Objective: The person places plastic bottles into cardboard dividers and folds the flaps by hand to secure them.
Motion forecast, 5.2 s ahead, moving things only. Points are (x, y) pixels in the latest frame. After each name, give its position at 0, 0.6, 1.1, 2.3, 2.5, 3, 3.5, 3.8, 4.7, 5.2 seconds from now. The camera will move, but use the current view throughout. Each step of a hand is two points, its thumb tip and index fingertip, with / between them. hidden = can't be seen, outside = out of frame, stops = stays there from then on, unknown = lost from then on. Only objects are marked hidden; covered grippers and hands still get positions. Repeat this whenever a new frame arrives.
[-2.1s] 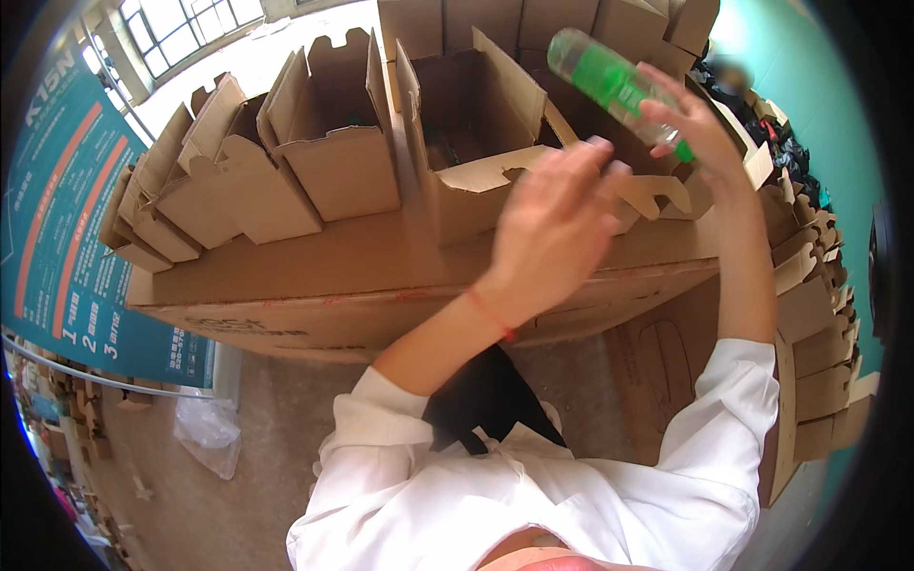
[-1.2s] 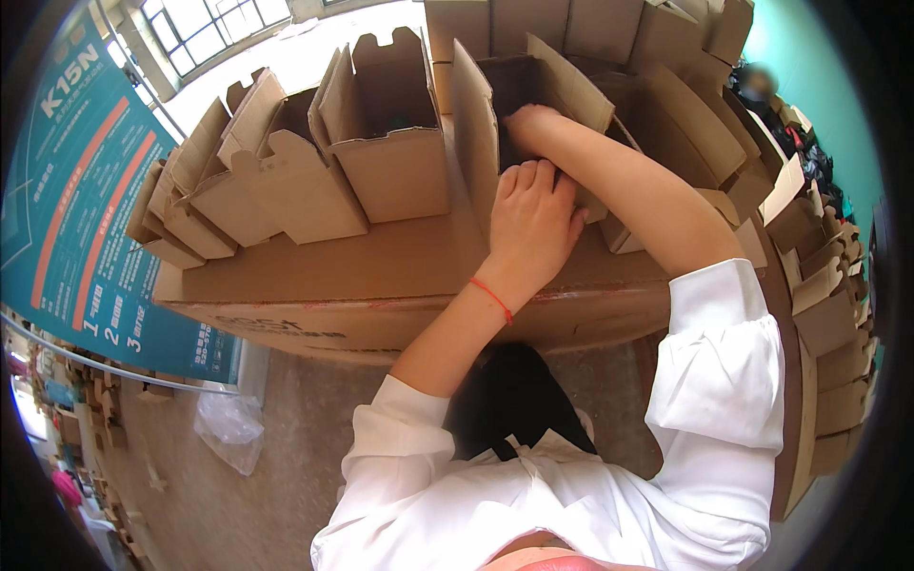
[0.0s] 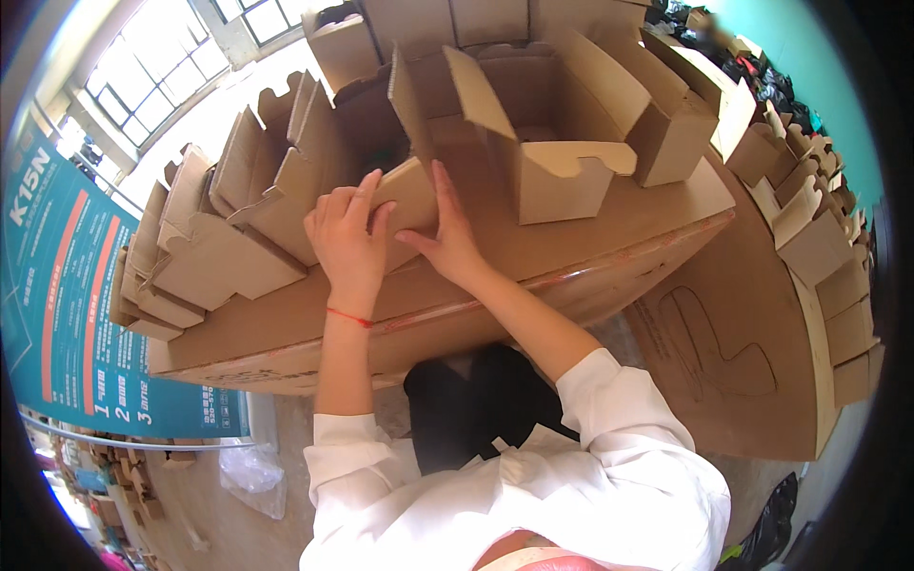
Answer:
open cardboard box with notched flaps: (554, 136) (554, 136) (554, 136) (554, 136) (554, 136) (554, 136) (554, 136) (554, 136) (507, 126) (506, 142)
open cardboard box with notched flaps: (667, 111) (667, 111) (667, 111) (660, 160) (643, 129) (656, 146) (667, 137) (658, 150) (658, 150) (666, 132)
clear plastic bottle with green cap: hidden hidden hidden hidden hidden (644, 128) (637, 118) (655, 54) (533, 111) (479, 143)
left hand: (387, 205)/(378, 173) (393, 205)/(383, 178) (395, 208)/(386, 177) (740, 324)/(737, 315) (727, 190)/(732, 143) (674, 187)/(659, 160) (662, 189)/(661, 164) (592, 169)/(580, 108) (539, 173)/(540, 152) (667, 218)/(681, 178)
right hand: (403, 236)/(439, 162) (512, 237)/(555, 198) (580, 156)/(592, 133) (665, 99)/(649, 116) (689, 142)/(692, 149) (682, 187)/(673, 161) (636, 142)/(641, 103) (694, 79)/(679, 49) (482, 131)/(504, 124) (653, 154)/(655, 149)

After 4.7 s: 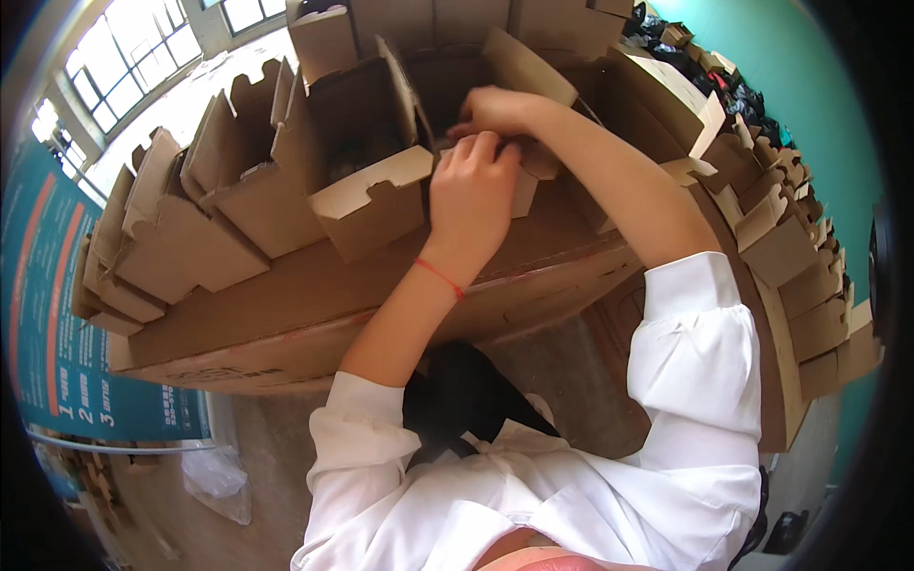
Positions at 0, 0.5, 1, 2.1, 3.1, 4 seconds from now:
open cardboard box with notched flaps: (478, 121) (476, 138) (476, 138) (477, 132) (481, 133) (470, 139)
clear plastic bottle with green cap: (506, 108) (450, 137) (450, 137) hidden hidden hidden
clear plastic bottle with green cap: hidden hidden hidden (491, 96) (458, 122) (458, 122)
left hand: (508, 168)/(510, 148) (632, 214)/(647, 176) (629, 197)/(633, 161) (526, 173)/(515, 143) (519, 180)/(515, 145) (515, 178)/(512, 141)
right hand: (451, 126)/(472, 122) (617, 155)/(618, 152) (615, 172)/(621, 174) (473, 100)/(480, 65) unknown

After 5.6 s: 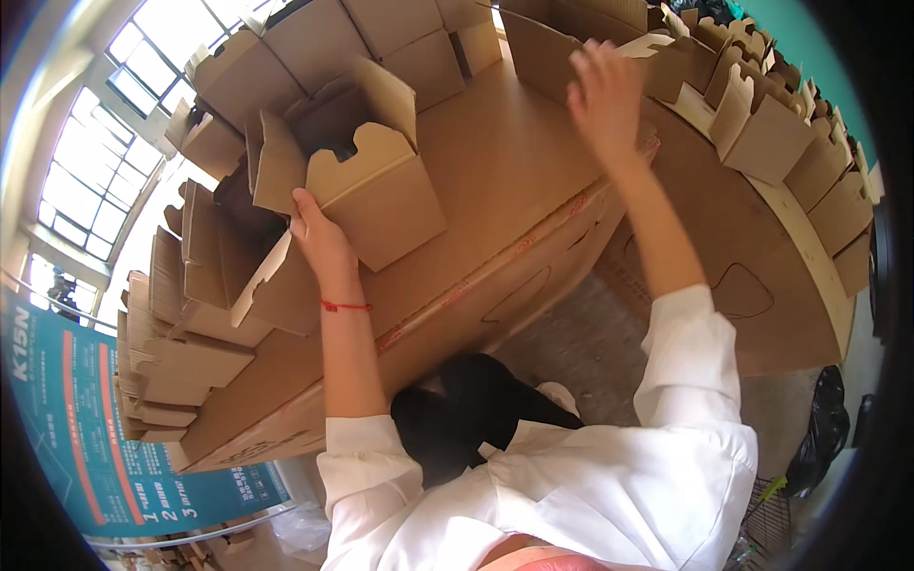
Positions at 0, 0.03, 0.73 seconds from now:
open cardboard box with notched flaps: (357, 174) (358, 173) (539, 101)
left hand: (296, 186)/(316, 175) (295, 186)/(317, 174) (473, 106)/(499, 123)
right hand: (576, 90)/(581, 54) (557, 116)/(565, 74) (559, 145)/(590, 112)

